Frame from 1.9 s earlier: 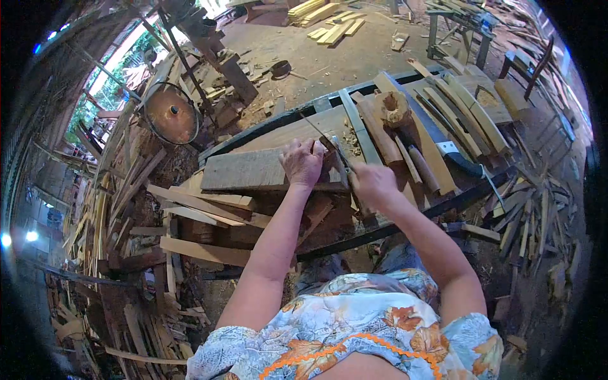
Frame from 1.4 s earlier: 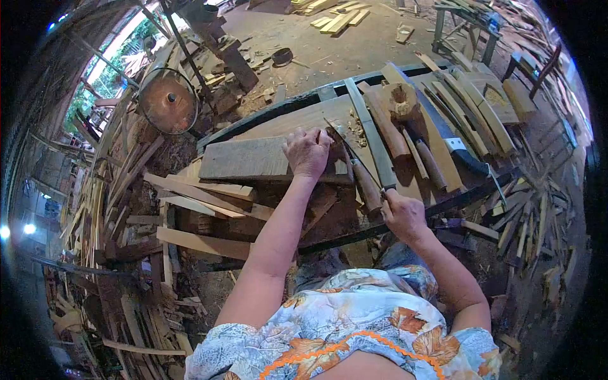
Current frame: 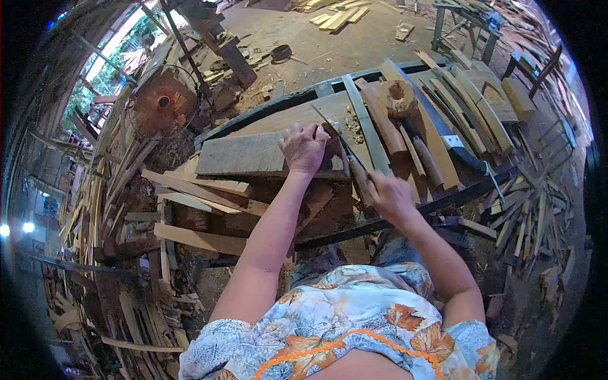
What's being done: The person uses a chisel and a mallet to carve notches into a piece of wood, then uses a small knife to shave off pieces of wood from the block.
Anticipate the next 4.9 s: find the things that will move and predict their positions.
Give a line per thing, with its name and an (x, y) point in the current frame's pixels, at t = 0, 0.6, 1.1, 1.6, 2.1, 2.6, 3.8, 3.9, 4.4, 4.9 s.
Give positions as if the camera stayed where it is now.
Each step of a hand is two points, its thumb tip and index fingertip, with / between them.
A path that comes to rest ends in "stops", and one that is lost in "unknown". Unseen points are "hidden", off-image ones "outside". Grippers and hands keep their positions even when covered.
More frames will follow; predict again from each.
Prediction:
long thin hand saw: (345, 144) (349, 149) (352, 153) (334, 129) (345, 131) (330, 132) (329, 134) (324, 128) (320, 129) (308, 115)
left hand: (320, 131)/(315, 131) (321, 130)/(315, 130) (320, 131)/(314, 129) (320, 131)/(315, 130) (319, 131)/(316, 131) (317, 130)/(311, 132) (319, 132)/(313, 132) (319, 132)/(312, 132) (478, 285)/(482, 265) (524, 263)/(521, 246)
right hand: (369, 182)/(371, 178) (374, 188)/(375, 184) (375, 194)/(378, 192) (355, 161)/(357, 161) (367, 177)/(372, 176) (353, 172)/(358, 170) (353, 167)/(355, 166) (349, 160)/(349, 159) (344, 167)/(348, 162) (347, 164)/(351, 164)

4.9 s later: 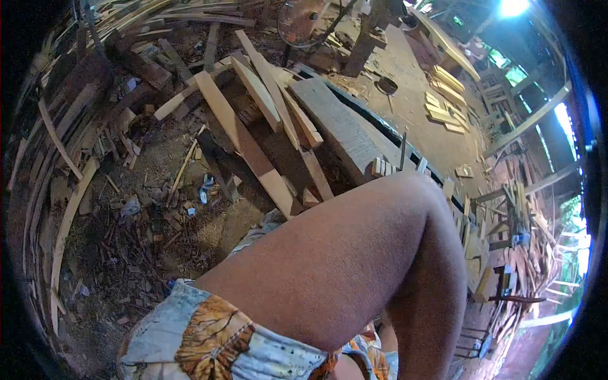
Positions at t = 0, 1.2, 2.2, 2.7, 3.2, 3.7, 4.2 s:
long thin hand saw: (402, 157) (402, 158) (404, 174) (403, 199) (400, 210) (406, 181) (407, 171)
left hand: (427, 359)/(433, 348) outside/(429, 376) (397, 170)/(393, 164) stops
right hand: (387, 205)/(388, 208) (387, 205)/(391, 203) (394, 204)/(395, 207) (391, 233)/(390, 235) (388, 249)/(387, 249) (395, 216)/(395, 210) (399, 201)/(397, 200)

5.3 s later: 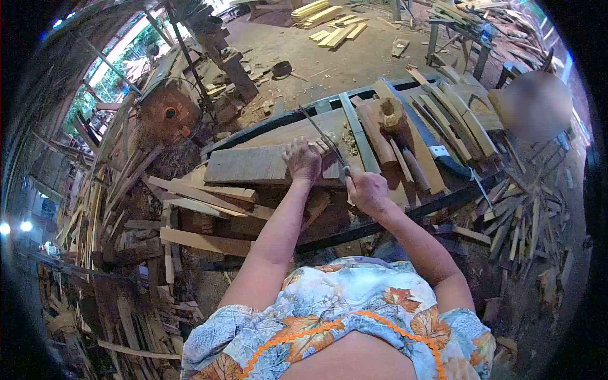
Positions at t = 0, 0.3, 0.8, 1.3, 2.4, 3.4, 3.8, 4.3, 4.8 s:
long thin hand saw: (328, 142) (325, 145) (343, 170) (337, 167) (327, 155) (322, 147) (318, 142) (318, 143) (335, 175)
right hand: (349, 177)/(353, 176) (346, 181)/(350, 179) (365, 203)/(368, 201) (359, 204)/(362, 199) (353, 185)/(353, 185) (347, 177)/(347, 176) (340, 169)/(342, 168) (339, 174)/(342, 173) (358, 203)/(360, 201)

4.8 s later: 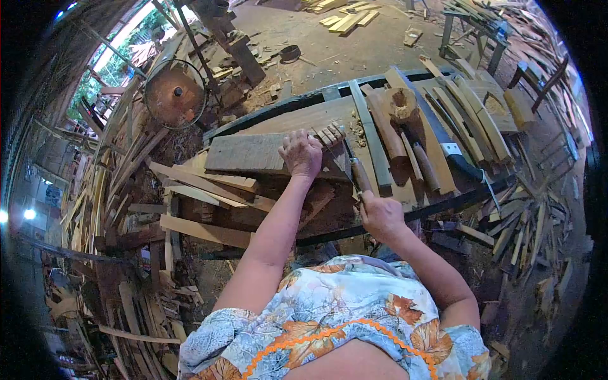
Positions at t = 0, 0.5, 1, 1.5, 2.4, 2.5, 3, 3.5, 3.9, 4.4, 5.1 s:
long thin hand saw: (341, 170) (334, 159) (325, 143) (318, 134) (343, 167) (340, 162) (311, 136) (294, 107) (312, 142) (325, 164) (333, 171)
right hand: (363, 202)/(366, 199) (358, 194)/(360, 192) (351, 178)/(349, 174) (341, 160)/(342, 161) (370, 204)/(372, 200) (370, 203)/(371, 199) (337, 166)/(340, 164) (328, 158)/(338, 156) (337, 179)/(345, 176) (351, 203)/(359, 198) (361, 214)/(366, 206)

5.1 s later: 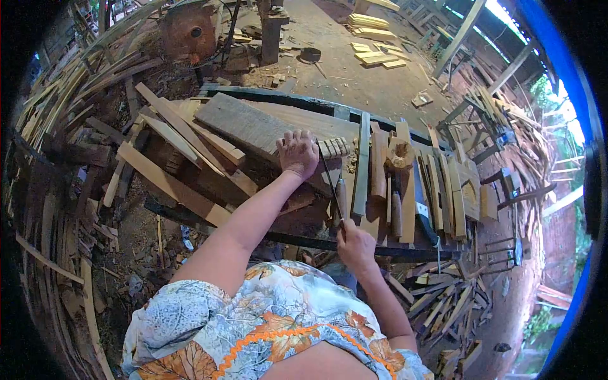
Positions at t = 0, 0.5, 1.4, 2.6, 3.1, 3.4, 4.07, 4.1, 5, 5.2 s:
long thin hand saw: (330, 182) (329, 183) (331, 118) (315, 146) (317, 152) (330, 190) (331, 186) (328, 175) (322, 163) (331, 190)
right hand: (338, 231)/(344, 226) (339, 229)/(343, 224) (336, 168)/(342, 169) (324, 184)/(327, 185) (327, 192)/(329, 192) (340, 234)/(343, 232) (338, 224)/(339, 221) (337, 220)/(338, 217) (331, 207)/(333, 205) (341, 237)/(343, 235)

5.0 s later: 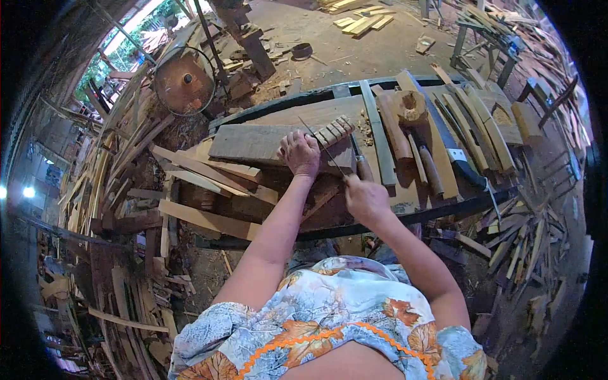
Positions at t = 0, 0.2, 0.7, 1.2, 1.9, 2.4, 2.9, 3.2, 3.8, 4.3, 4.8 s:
long thin hand saw: (325, 149) (344, 172) (345, 174) (388, 150) (393, 144) (394, 146) (394, 145) (389, 147) (345, 128) (359, 157) (341, 128)
small notched wooden block: (329, 134) (328, 134) (328, 133) (328, 133) (323, 133) (324, 146) (333, 134) stops
left hand: (307, 137)/(302, 137) (309, 137)/(304, 137) (308, 137)/(303, 137) (314, 129)/(304, 131) (315, 124)/(330, 129) (311, 136)/(335, 138) (335, 147)/(327, 129) (336, 138)/(327, 131) (330, 131)/(325, 129) stops
right hand: (351, 189)/(353, 186) (370, 216)/(372, 213) (370, 215)/(373, 212) (392, 187)/(391, 185) (395, 183)/(394, 189) (395, 183)/(394, 189) (399, 181)/(398, 190) (393, 182)/(390, 185) (362, 163)/(367, 165) (378, 199)/(384, 201) (362, 165)/(363, 163)

